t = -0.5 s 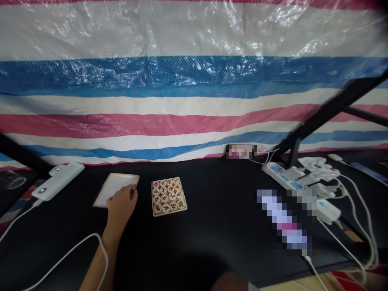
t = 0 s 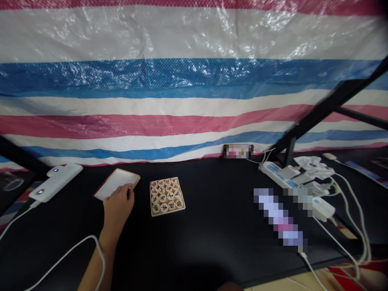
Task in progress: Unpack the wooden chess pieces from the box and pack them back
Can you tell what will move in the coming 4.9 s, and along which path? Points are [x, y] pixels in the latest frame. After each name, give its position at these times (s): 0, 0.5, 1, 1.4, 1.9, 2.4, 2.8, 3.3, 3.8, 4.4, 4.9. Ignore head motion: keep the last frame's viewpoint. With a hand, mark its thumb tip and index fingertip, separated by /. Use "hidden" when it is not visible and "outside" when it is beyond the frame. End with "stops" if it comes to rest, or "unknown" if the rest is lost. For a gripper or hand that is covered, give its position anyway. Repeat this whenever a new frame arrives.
Chinese chess box lid: [117, 185] [137, 181] [164, 186] [165, 195] [166, 189] [166, 188] stops
left hand: [130, 190]/[132, 186] [118, 183]/[121, 177] [147, 184]/[150, 179] [151, 193]/[151, 193] [151, 191]/[152, 186] [152, 190]/[153, 185] [153, 187]/[153, 184] [148, 183]/[147, 189] stops

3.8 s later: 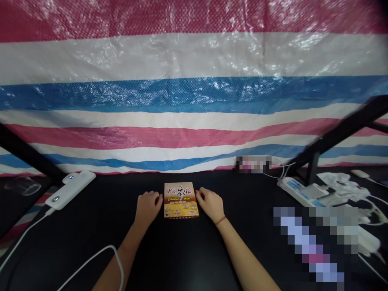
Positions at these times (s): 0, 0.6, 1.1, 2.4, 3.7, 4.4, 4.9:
Chinese chess box lid: [181, 200] [181, 200] [181, 200] [180, 200] [128, 206] [128, 213] [129, 212]
box tray of chess pieces: [181, 216] [181, 216] [181, 216] [181, 216] [181, 216] [181, 202] [175, 204]
round wooden chess piece: [167, 196] [167, 196] [167, 196] [167, 196] [167, 196] [169, 188] [163, 191]
round wooden chess piece: [174, 195] [174, 195] [174, 195] [174, 195] [174, 195] [176, 188] [170, 191]
left hand: [160, 195]/[158, 204] [160, 196]/[157, 204] [160, 195]/[157, 203] [165, 198]/[167, 191] [126, 192]/[126, 181] [152, 193]/[152, 187] [154, 194]/[157, 190]
right hand: [198, 192]/[200, 199] [198, 192]/[200, 200] [198, 192]/[201, 200] [194, 192]/[193, 195] [128, 209]/[120, 189] [196, 194]/[193, 194] [190, 197]/[185, 196]

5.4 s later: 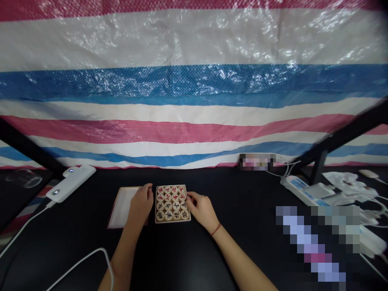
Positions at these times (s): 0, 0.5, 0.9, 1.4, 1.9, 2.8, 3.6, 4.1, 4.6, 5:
round wooden chess piece: [160, 189] [159, 194] [160, 195] [175, 199] [207, 187] stops
round wooden chess piece: hidden hidden hidden hidden hidden hidden [180, 200] [210, 186] [207, 185] [207, 183]
left hand: [150, 189]/[152, 185] [159, 192]/[158, 194] [162, 195]/[160, 196] [177, 201]/[176, 199] [155, 192]/[156, 193] [161, 195]/[158, 196] [176, 197]/[176, 197] [169, 193]/[170, 189] [164, 192]/[166, 190] [159, 190]/[162, 188]
right hand: [188, 197]/[183, 196] [188, 202]/[183, 201] [188, 202]/[184, 200] [181, 209]/[177, 196] [208, 189]/[207, 189] [188, 199]/[190, 210] [183, 207]/[180, 198] [210, 188]/[208, 185] [208, 190]/[206, 187] [207, 188]/[206, 185]

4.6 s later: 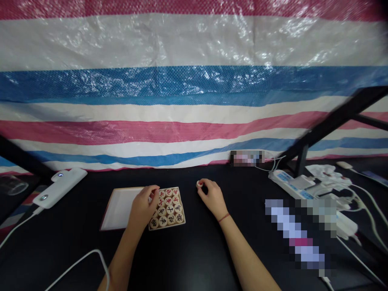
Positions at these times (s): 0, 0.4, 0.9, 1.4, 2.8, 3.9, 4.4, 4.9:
round wooden chess piece: [161, 193] [161, 193] hidden hidden [209, 179] [205, 184] stops
round wooden chess piece: hidden hidden hidden hidden [162, 190] [177, 199] [207, 181] [206, 180]
left hand: [157, 191]/[159, 189] [153, 190]/[155, 188] [157, 193]/[155, 195] [162, 194]/[160, 194] [166, 192]/[162, 185] [174, 201]/[177, 196] [172, 198]/[173, 189] [170, 197]/[172, 189]
right hand: [201, 187]/[199, 184] [200, 185]/[198, 183] [196, 186]/[194, 183] [182, 193]/[180, 192] [209, 181]/[209, 178] [176, 203]/[176, 198] [208, 183]/[206, 181] [206, 184]/[204, 181]

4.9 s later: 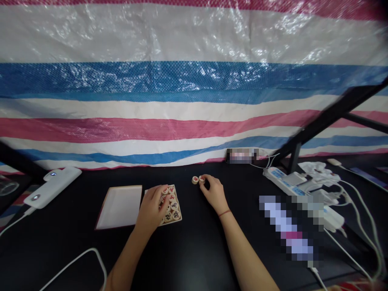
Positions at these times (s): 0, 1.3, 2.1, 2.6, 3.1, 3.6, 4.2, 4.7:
round wooden chess piece: hidden hidden hidden [164, 191] [197, 179] [208, 180] stops
round wooden chess piece: hidden hidden hidden hidden hidden [157, 186] [185, 187] [208, 179]
left hand: [166, 196]/[168, 187] [165, 195]/[168, 188] [164, 190]/[160, 194] [165, 191]/[164, 191] [161, 190]/[161, 185] [160, 189]/[156, 182] [174, 200]/[175, 193] [168, 197]/[170, 191]
right hand: [202, 182]/[200, 179] [202, 183]/[202, 182] [178, 192]/[178, 188] [173, 196]/[173, 187] [196, 182]/[196, 175] [208, 182]/[206, 179] [189, 189]/[189, 180] [207, 182]/[206, 179]

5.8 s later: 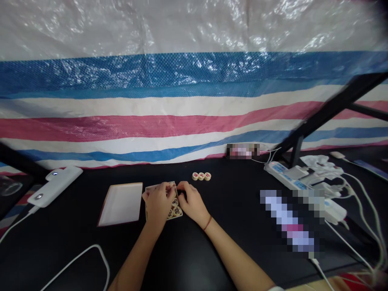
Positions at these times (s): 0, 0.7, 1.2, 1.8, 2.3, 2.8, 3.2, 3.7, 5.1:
round wooden chess piece: hidden [205, 171] [213, 174] hidden hidden [213, 178] stops
round wooden chess piece: hidden [162, 183] [161, 184] [212, 169] [213, 173] stops
left hand: [172, 187]/[170, 188] [162, 186]/[160, 181] [164, 188]/[162, 180] [175, 195]/[174, 185] [169, 193]/[172, 186] [168, 194]/[173, 191] [168, 193]/[172, 191] [149, 192]/[152, 193] [151, 200]/[154, 197]
right hand: [182, 194]/[176, 187] [206, 175]/[205, 171] [212, 176]/[214, 167] [209, 173]/[210, 168] [213, 177]/[210, 172] [213, 179]/[211, 172] [213, 179]/[211, 171] [179, 188]/[175, 188] [176, 190]/[174, 191]

